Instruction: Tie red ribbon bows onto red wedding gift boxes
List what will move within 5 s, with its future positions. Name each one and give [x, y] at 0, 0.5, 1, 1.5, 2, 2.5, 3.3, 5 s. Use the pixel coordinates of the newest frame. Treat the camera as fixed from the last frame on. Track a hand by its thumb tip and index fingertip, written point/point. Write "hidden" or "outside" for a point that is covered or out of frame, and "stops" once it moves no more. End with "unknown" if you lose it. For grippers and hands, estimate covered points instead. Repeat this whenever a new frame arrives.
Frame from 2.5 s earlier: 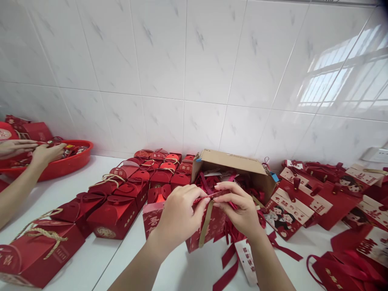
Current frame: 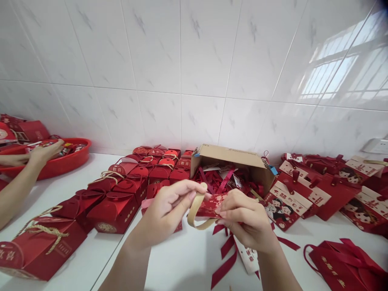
red floral gift box with gold handle: [213, 207] [216, 201] [216, 200] [214, 205] [224, 208] [224, 209] [226, 206] [334, 192]
left hand: [196, 194]/[205, 193] [209, 197]/[212, 197] [209, 198]/[214, 200] [209, 208]/[221, 204] [210, 208]/[221, 207] [210, 206]/[220, 208] [206, 204]/[208, 191] unknown
right hand: [223, 218]/[219, 225] [223, 211]/[220, 215] [221, 209]/[218, 216] [222, 205]/[221, 210] [225, 205]/[229, 206] [225, 208]/[232, 213] [224, 211]/[238, 214] [383, 195]/outside

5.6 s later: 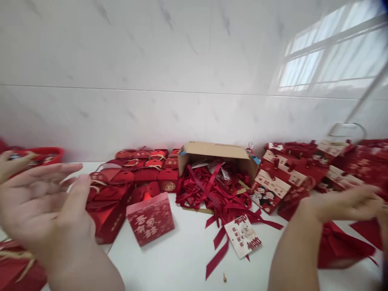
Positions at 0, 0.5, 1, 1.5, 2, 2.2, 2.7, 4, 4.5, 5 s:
red floral gift box: [151, 220] [154, 223] [186, 195] [191, 195] [124, 185] [126, 186] [177, 201] [196, 225] [195, 223] [196, 221]
red ribbon strap: hidden hidden hidden hidden hidden hidden [237, 177] [219, 191] [237, 204] [237, 223]

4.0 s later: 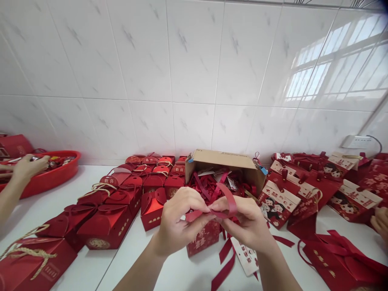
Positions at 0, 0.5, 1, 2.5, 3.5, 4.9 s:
red floral gift box: [203, 233] [202, 231] [203, 229] [209, 203] [203, 221] [215, 197]
red ribbon strap: [229, 199] [247, 213] [247, 231] [245, 210] [210, 206] [218, 227]
left hand: [212, 215]/[210, 215] [207, 215]/[217, 210] [213, 222]/[209, 210] [198, 197]/[203, 192] [198, 204]/[206, 196] [207, 221]/[218, 214]
right hand: [218, 219]/[211, 210] [221, 220]/[220, 217] [220, 232]/[215, 246] [226, 197]/[221, 199] [208, 225]/[219, 217] [221, 215]/[226, 221]

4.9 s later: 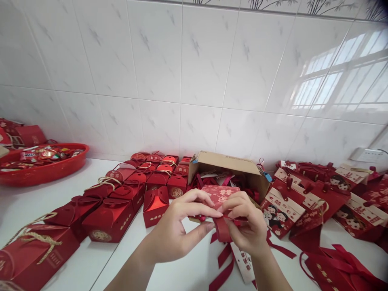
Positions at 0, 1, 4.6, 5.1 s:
left hand: [212, 222]/[223, 215] [204, 208]/[217, 215] unknown

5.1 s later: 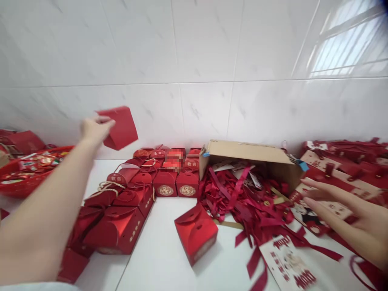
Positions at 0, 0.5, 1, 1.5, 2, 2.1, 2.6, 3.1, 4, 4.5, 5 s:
white printed wedding card: [287, 264] [287, 264] [286, 255] [305, 274] outside outside [271, 275] [229, 275] outside outside outside

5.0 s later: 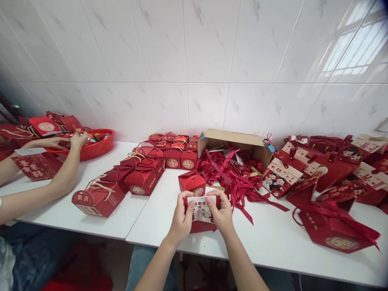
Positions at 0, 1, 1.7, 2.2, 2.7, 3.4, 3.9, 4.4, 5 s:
white printed wedding card: [202, 209] [203, 208] [207, 205] [204, 196] stops
small gold fastener pin: [230, 228] [230, 228] [230, 229] [220, 249] [211, 249] [221, 239] hidden hidden hidden
left hand: [191, 201]/[191, 197] [193, 200]/[191, 200] [197, 201]/[196, 199] [205, 243]/[218, 244] [201, 240]/[207, 246] [202, 241]/[206, 232] [178, 213]/[175, 205] [176, 214]/[174, 206] [175, 215]/[172, 207]
right hand: [208, 198]/[208, 197] [230, 233]/[228, 225] [231, 226]/[228, 226] [221, 251]/[218, 248] [211, 252]/[210, 249] [220, 239]/[218, 238] [262, 189]/[260, 186] [258, 181]/[260, 180] [281, 193]/[282, 193]

